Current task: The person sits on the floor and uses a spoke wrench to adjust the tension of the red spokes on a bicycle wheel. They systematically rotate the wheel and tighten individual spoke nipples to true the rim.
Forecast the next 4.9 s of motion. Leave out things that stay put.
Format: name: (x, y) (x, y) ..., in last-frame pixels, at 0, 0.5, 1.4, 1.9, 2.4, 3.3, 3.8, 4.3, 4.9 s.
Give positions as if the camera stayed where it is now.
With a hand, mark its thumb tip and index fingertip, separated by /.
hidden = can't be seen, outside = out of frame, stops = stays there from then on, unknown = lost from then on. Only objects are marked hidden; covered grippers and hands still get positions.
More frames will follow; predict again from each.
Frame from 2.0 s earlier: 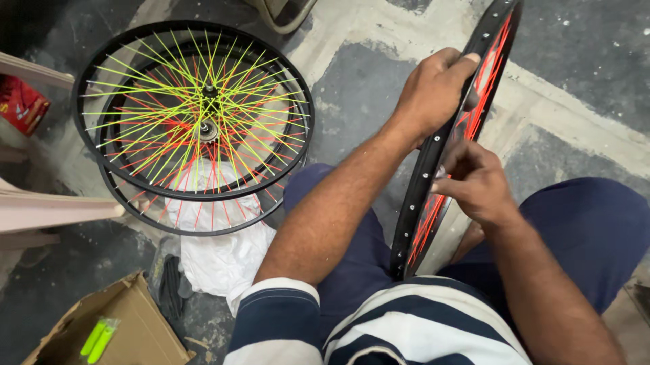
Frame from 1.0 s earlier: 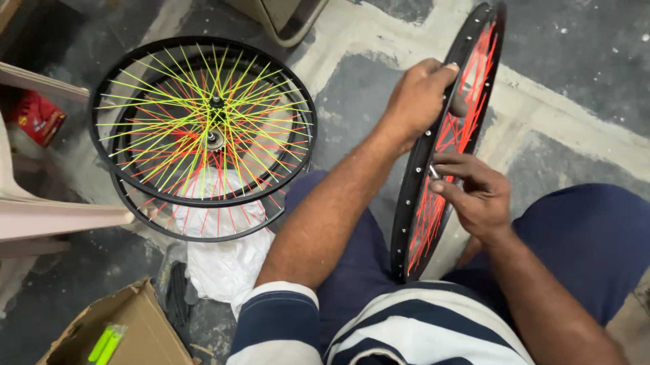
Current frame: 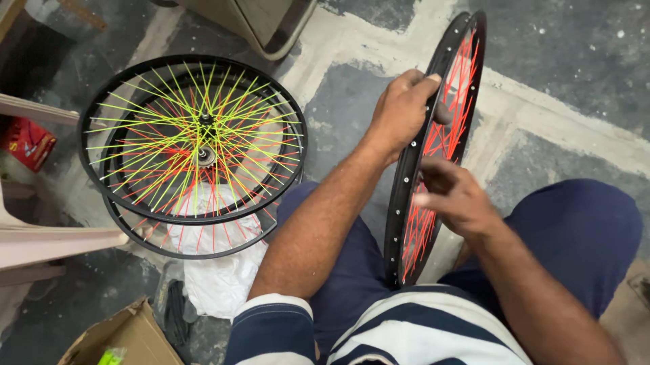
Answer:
black bicycle wheel with red spokes: (437, 152) (438, 151) (435, 148) (432, 146) (430, 146) (433, 148) (437, 161) (430, 164) (440, 158)
small metal spoke wrench: (420, 185) (422, 183) (423, 185) (418, 187) (416, 188) (420, 186) (421, 197) (414, 207) (424, 178)
left hand: (434, 76)/(439, 92) (441, 77)/(442, 95) (439, 74)/(439, 94) (438, 72)/(437, 93) (435, 75)/(434, 96) (439, 78)/(437, 99) (443, 78)/(429, 100) (437, 65)/(446, 66) (436, 79)/(443, 84)
right hand: (423, 197)/(416, 175) (412, 196)/(411, 174) (418, 195)/(418, 179) (416, 195)/(417, 168) (417, 198)/(409, 170) (418, 192)/(403, 172) (419, 209)/(425, 192) (415, 222)/(420, 206) (431, 179)/(424, 171)

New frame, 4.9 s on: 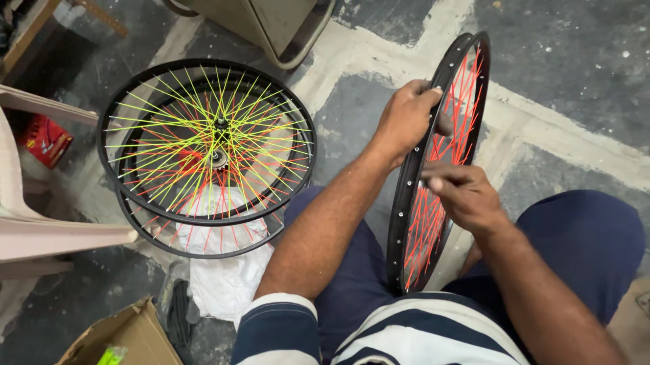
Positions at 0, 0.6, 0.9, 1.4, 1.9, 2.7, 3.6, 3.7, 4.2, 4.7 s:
small metal spoke wrench: (425, 182) (422, 192) (424, 197) (423, 207) (422, 204) (427, 204) (421, 205) (415, 204) (424, 190) (419, 198)
left hand: (437, 89)/(444, 94) (439, 90)/(443, 100) (446, 87)/(448, 102) (441, 88)/(434, 112) (445, 87)/(438, 115) (442, 89)/(436, 114) (441, 83)/(428, 100) (434, 68)/(415, 65) (435, 77)/(444, 86) (437, 80)/(442, 88)
right hand: (431, 184)/(425, 177) (411, 202)/(406, 175) (403, 205)/(407, 184) (422, 223)/(420, 209) (410, 216)/(409, 188) (411, 217)/(415, 199) (410, 219)/(404, 200) (412, 219)/(404, 201) (425, 213)/(425, 196) (409, 205)/(407, 185)

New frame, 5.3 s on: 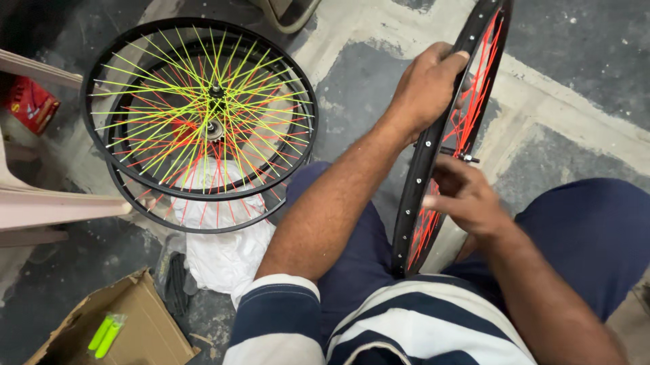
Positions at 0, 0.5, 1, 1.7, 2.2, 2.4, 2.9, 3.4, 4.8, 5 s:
black bicycle wheel with red spokes: (452, 138) (450, 136) (450, 136) (451, 137) (451, 138) (452, 137) (448, 137) (457, 140) (468, 134) (465, 134)
small metal spoke wrench: (432, 189) (434, 182) hidden hidden (438, 186) (438, 186) (436, 185) (445, 186) (442, 179) (440, 182)
left hand: (466, 52)/(468, 66) (465, 52)/(467, 61) (460, 52)/(464, 63) (463, 54)/(465, 67) (470, 54)/(467, 69) (470, 55)/(472, 66) (467, 54)/(467, 63) (475, 54)/(473, 64) (477, 57)/(473, 84) (474, 56)/(471, 83)
right hand: (431, 198)/(422, 175) (420, 192)/(425, 172) (420, 201)/(416, 168) (423, 201)/(420, 168) (439, 199)/(441, 184) (412, 191)/(411, 170) (436, 198)/(441, 177) (428, 192)/(436, 174) (450, 181)/(444, 173) (413, 187)/(419, 161)

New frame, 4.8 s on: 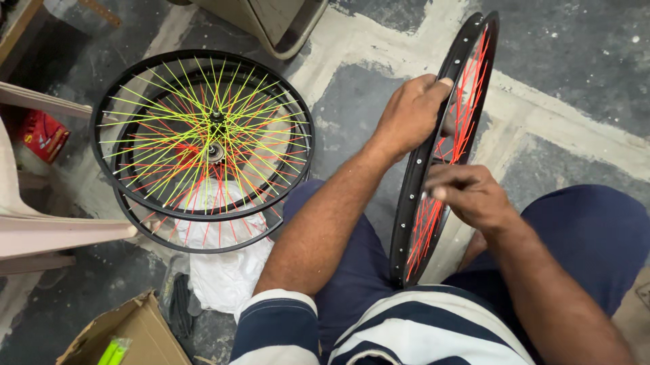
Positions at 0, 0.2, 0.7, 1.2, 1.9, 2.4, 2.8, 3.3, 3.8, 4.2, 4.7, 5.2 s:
black bicycle wheel with red spokes: (446, 150) (443, 150) (435, 148) stops
right hand: (435, 194)/(428, 186) (400, 201)/(405, 175) (425, 210)/(419, 185) (419, 202)/(417, 177) (418, 207)/(407, 180) (405, 203)/(409, 183) (412, 206)/(424, 197) (427, 205)/(408, 185) (429, 201)/(424, 190) (420, 209)/(406, 186) (419, 197)/(424, 189) (427, 195)/(405, 179)

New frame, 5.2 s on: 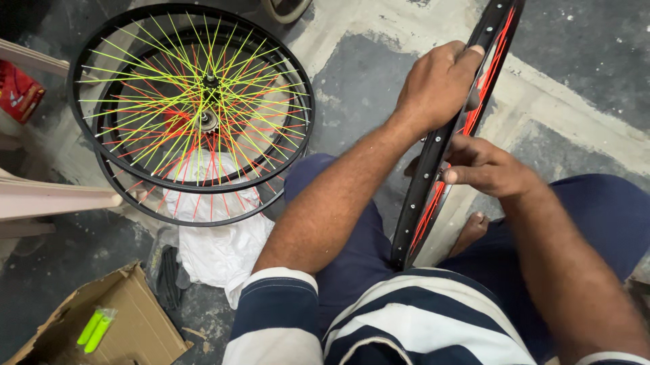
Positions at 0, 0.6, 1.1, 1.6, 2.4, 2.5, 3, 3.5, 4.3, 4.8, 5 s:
black bicycle wheel with red spokes: (456, 132) (455, 133) (459, 134) (452, 136) (451, 135) (451, 136) (452, 138) (448, 139) (474, 134) (473, 137) (471, 139)
small metal spoke wrench: (444, 170) (439, 171) (443, 176) (439, 176) (439, 173) (438, 176) (436, 184) (447, 209) (443, 186) (438, 190) (437, 192)
left hand: (477, 47)/(471, 77) (472, 47)/(465, 76) (478, 45)/(463, 69) (470, 40)/(470, 29) (472, 42)/(472, 34) (467, 43)/(469, 32) (470, 45)/(469, 34) (472, 41)/(472, 32) (482, 56)/(476, 81) (484, 44)/(477, 76) (475, 42)/(474, 73)
right hand: (445, 178)/(421, 161) (425, 180)/(411, 159) (433, 191)/(420, 161) (436, 192)/(431, 168) (437, 179)/(423, 169) (430, 181)/(428, 167) (436, 185)/(427, 175) (427, 215)/(441, 204) (441, 194)/(448, 182) (430, 199)/(428, 177) (434, 207)/(426, 183)

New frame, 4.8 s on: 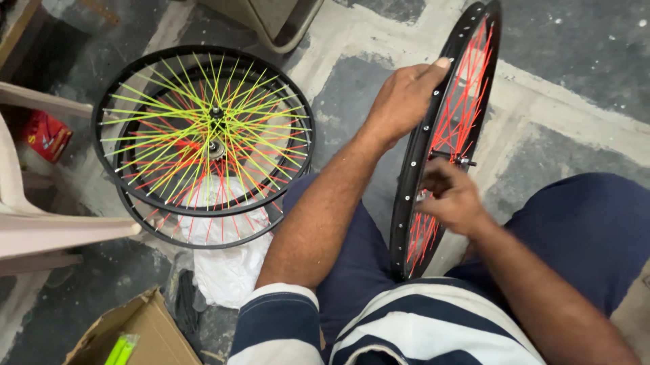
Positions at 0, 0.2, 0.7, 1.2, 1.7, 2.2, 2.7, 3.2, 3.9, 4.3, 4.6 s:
black bicycle wheel with red spokes: (447, 144) (445, 146) (446, 147) (443, 144) (435, 142) stops
small metal spoke wrench: (421, 197) (419, 199) (420, 198) (422, 201) (425, 197) (421, 199) (422, 199) (424, 193) (422, 194) (420, 188) (433, 175)
left hand: (443, 60)/(445, 88) (435, 58)/(442, 85) (443, 57)/(447, 84) (440, 57)/(440, 91) (442, 56)/(438, 90) (441, 59)/(439, 89) (443, 62)/(443, 87) (446, 59)/(441, 91) (442, 59)/(441, 86) (446, 47)/(450, 33) (440, 59)/(446, 72)
right hand: (414, 205)/(412, 185) (418, 213)/(409, 190) (414, 210)/(410, 183) (415, 217)/(409, 188) (420, 203)/(421, 192) (411, 214)/(402, 183) (425, 211)/(420, 196) (415, 205)/(418, 188) (423, 206)/(405, 183) (421, 194)/(415, 189) (433, 190)/(434, 177)

